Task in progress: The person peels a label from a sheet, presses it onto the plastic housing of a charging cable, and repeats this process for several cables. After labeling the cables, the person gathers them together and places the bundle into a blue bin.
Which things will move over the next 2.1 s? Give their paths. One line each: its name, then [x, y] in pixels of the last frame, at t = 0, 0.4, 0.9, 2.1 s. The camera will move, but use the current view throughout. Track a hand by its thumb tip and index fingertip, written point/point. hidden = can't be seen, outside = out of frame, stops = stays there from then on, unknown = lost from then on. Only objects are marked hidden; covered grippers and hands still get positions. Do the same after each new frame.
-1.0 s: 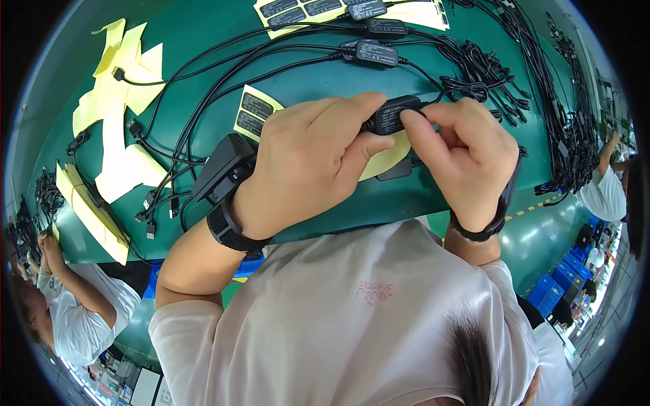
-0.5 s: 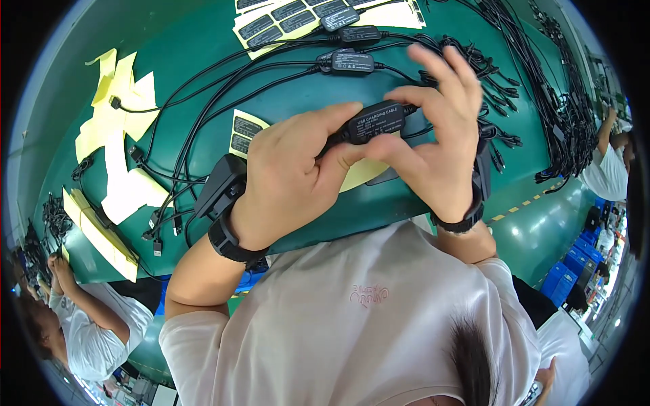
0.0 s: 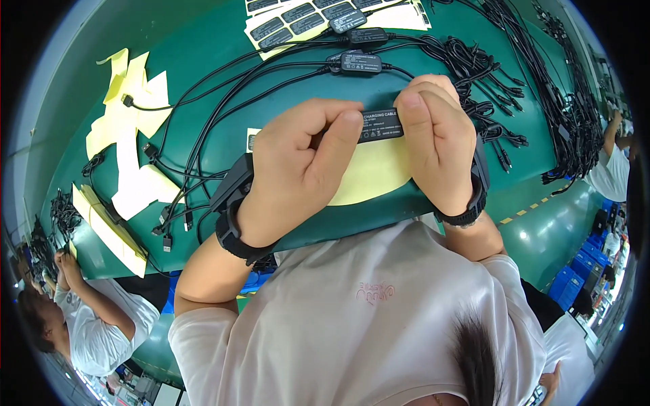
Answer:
black charging cable with plastic housing: [380, 125] [384, 122] [339, 11] [329, 29]
yellow sheet of black labels: [361, 175] [358, 179] [336, 162] [342, 134]
left hand: [353, 124]/[358, 107] [337, 114]/[357, 107] [296, 92]/[307, 86] [349, 128]/[348, 142]
right hand: [393, 97]/[403, 115] [407, 87]/[413, 103] outside [369, 144]/[372, 122]

